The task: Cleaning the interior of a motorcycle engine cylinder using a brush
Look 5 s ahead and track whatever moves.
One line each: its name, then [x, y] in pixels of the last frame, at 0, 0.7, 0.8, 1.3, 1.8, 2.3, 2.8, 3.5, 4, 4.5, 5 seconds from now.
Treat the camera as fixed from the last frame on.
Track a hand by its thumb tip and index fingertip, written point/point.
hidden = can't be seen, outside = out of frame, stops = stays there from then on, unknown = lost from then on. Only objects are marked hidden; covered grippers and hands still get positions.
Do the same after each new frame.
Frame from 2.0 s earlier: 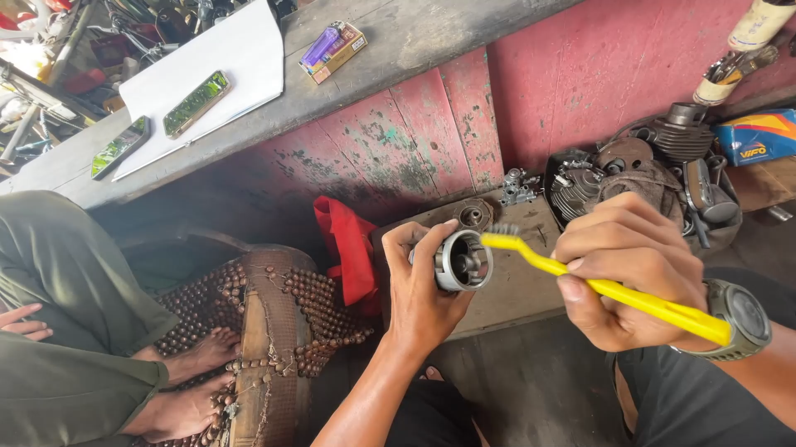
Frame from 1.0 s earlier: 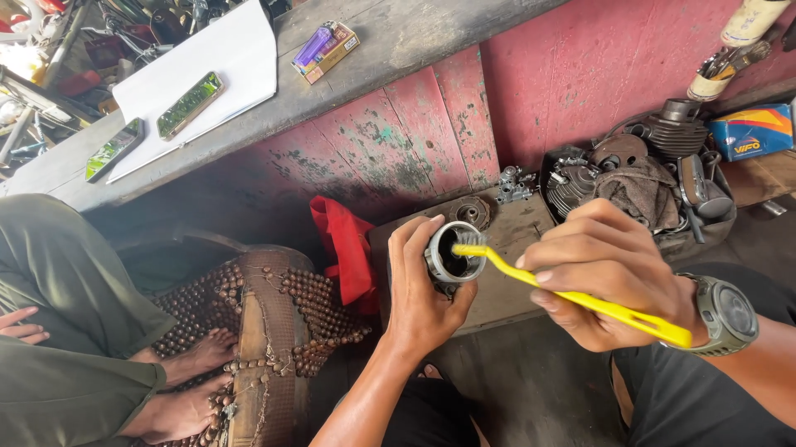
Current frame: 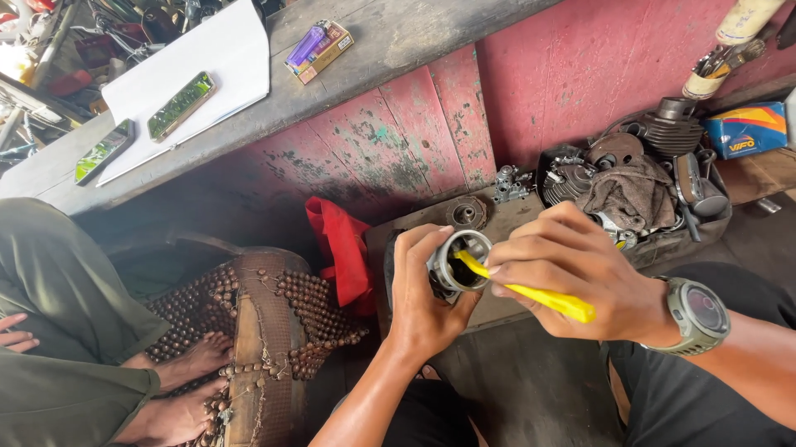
hollow silver metal piston: [463, 262] [464, 261] [458, 257] [459, 262] [450, 263] [444, 257] [452, 258] [464, 251] [473, 255] stops
yellow-handled wire brush: [520, 286] [541, 289] [583, 296] [519, 298] [614, 273] [611, 281] [551, 295] [528, 278] [588, 245] [527, 261] [566, 265]
left hand: [480, 275]/[447, 232] [488, 278]/[449, 229] [489, 277]/[440, 229] [486, 280]/[445, 233] [466, 271]/[435, 231] [478, 279]/[429, 228] [483, 282]/[446, 227] [485, 285]/[454, 220] [491, 288]/[464, 231] [494, 295]/[465, 228] [486, 292]/[452, 221]
right hand: [497, 286]/[494, 274] [509, 284]/[510, 272] [562, 297]/[573, 280] [495, 297]/[494, 287] [593, 272]/[601, 260] [584, 280]/[596, 265] [528, 293]/[532, 282] [513, 278]/[511, 269] [565, 241]/[571, 233] [511, 273]/[507, 258] [541, 272]/[540, 258]

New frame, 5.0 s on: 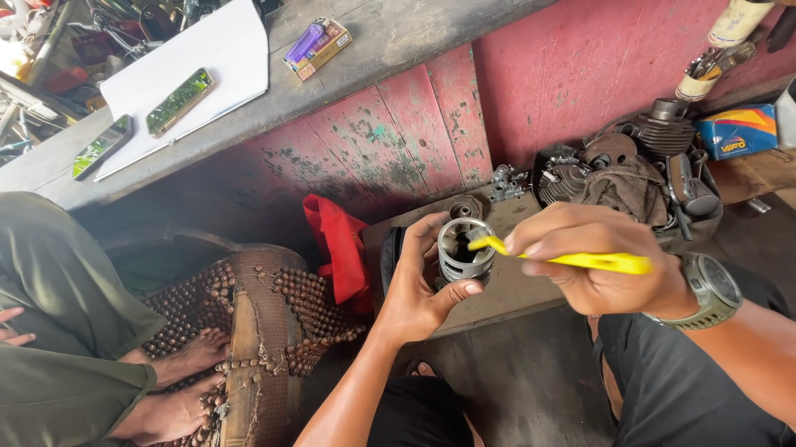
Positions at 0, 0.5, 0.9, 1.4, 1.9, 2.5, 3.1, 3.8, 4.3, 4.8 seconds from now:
hollow silver metal piston: [466, 251] [466, 250] [463, 248] [460, 246] [464, 250] [460, 249] [457, 248] [458, 242] [451, 244] [450, 242]
yellow-handled wire brush: [557, 258] [581, 241] [541, 259] [535, 270] [552, 275] [573, 269] [535, 261] [529, 261] [559, 256] [561, 255]
left hand: [480, 286]/[448, 217] [476, 290]/[438, 215] [473, 289]/[432, 211] [468, 285]/[418, 211] [474, 291]/[426, 214] [468, 288]/[423, 214] [470, 289]/[422, 211] [467, 281]/[418, 210] [456, 280]/[414, 212] [458, 279]/[415, 210]
right hand: [533, 266]/[532, 252] [558, 241]/[567, 231] [520, 262]/[539, 251] [517, 272]/[529, 264] [528, 276]/[546, 264] [558, 265]/[577, 261] [516, 265]/[527, 260] [507, 262]/[521, 257] [538, 252]/[559, 246] [540, 251]/[560, 246]

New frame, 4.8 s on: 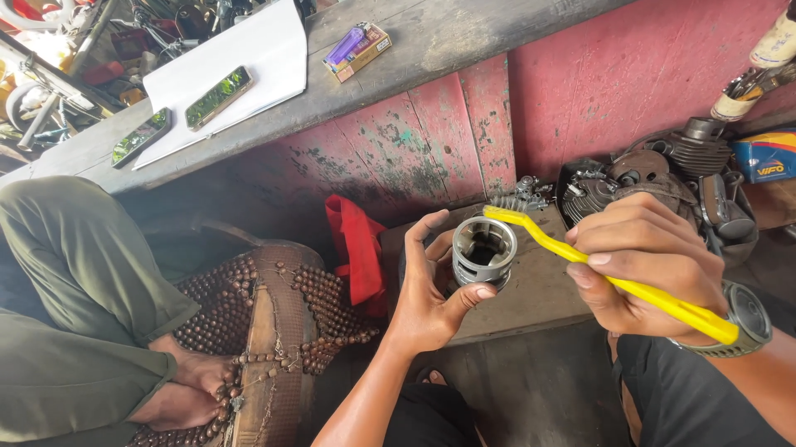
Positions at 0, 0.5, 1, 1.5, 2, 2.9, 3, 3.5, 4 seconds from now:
hollow silver metal piston: [484, 252] [482, 255] [489, 263] [490, 264] stops
yellow-handled wire brush: [604, 272] [594, 273] [574, 271] [557, 279] [571, 271] [575, 266] [563, 275] [578, 267] [575, 267]
left hand: [491, 289]/[448, 218] [494, 288]/[466, 225] [505, 298]/[483, 233] [505, 297]/[482, 233] [509, 304]/[487, 240] [505, 301]/[482, 234] [511, 304]/[487, 237] stops
right hand: [581, 267]/[605, 263] [570, 266]/[578, 270] [543, 273]/[555, 260] [529, 287]/[534, 267] [539, 280]/[548, 257] [546, 273]/[557, 256] [534, 282]/[541, 263] [547, 277]/[555, 257] [545, 277]/[554, 257]

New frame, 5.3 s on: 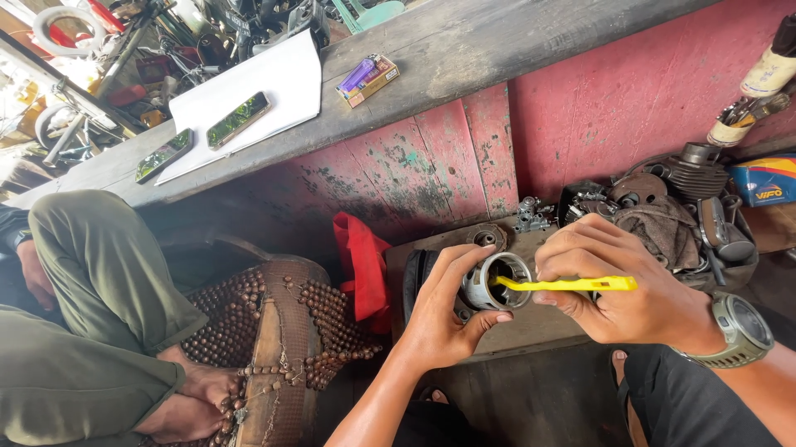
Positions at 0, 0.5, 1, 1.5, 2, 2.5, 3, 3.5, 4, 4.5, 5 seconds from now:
hollow silver metal piston: [499, 282] [501, 285] [499, 285] [497, 282] [497, 284] [497, 284] [500, 287] [501, 289] [502, 288] [502, 295] [509, 303]
yellow-handled wire brush: [563, 286] [564, 282] [567, 287] [577, 282] [562, 288] [575, 283] [575, 277] [570, 277] [565, 279] [581, 274] [568, 274]
left hand: [512, 317]/[491, 250] [514, 318]/[495, 253] [513, 320]/[493, 252] [511, 316]/[491, 251] [513, 320]/[493, 253] [511, 319]/[491, 252] [512, 321]/[494, 254] [515, 324]/[496, 257] [518, 323]/[496, 256] [518, 332]/[497, 259] [521, 342]/[499, 271]
right hand: [542, 294]/[549, 282] [537, 292]/[547, 276] [537, 294]/[543, 273] [550, 290]/[556, 272] [532, 295]/[540, 275] [544, 291]/[552, 274] [548, 290]/[554, 268] [542, 290]/[550, 265] [540, 292]/[542, 265] [557, 287]/[559, 251] [546, 289]/[536, 269]

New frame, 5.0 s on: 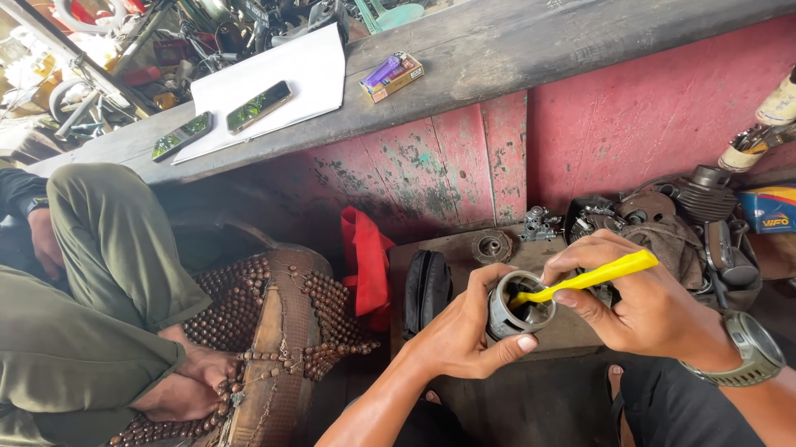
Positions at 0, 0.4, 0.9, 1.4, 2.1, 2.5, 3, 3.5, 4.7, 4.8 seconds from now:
yellow-handled wire brush: [582, 281] [578, 283] [577, 278] [578, 294] [582, 299] [590, 299] [583, 303] [587, 300] [584, 300] [579, 302]
left hand: [531, 344]/[511, 274] [531, 341]/[521, 276] [533, 338]/[511, 270] [538, 342]/[514, 274] [537, 350]/[511, 272] [542, 357]/[517, 277] [541, 358]/[517, 276] [542, 364]/[519, 279] [542, 359]/[523, 280] [545, 360]/[525, 282]
right hand: [559, 294]/[549, 274] [558, 299]/[557, 260] [553, 292]/[565, 264] [551, 309]/[561, 274] [556, 311]/[566, 281] [563, 310]/[575, 279] [556, 315]/[562, 289] [562, 314]/[565, 284] [557, 311]/[559, 283] [553, 315]/[555, 286]

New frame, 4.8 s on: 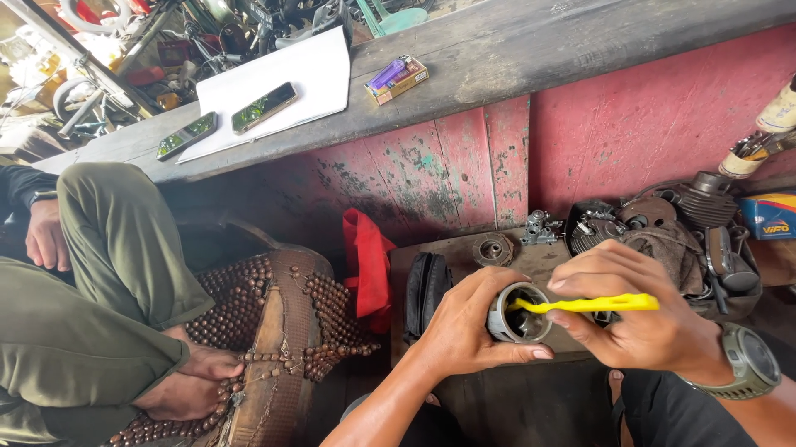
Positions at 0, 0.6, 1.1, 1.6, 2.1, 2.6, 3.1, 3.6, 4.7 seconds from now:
right hand: [556, 317]/[558, 289] [567, 316]/[568, 291] [552, 317]/[550, 286] [556, 315]/[561, 282] [570, 308]/[578, 273] [550, 312]/[550, 283] [560, 311]/[563, 286] [565, 308]/[568, 276] [547, 316]/[550, 285]

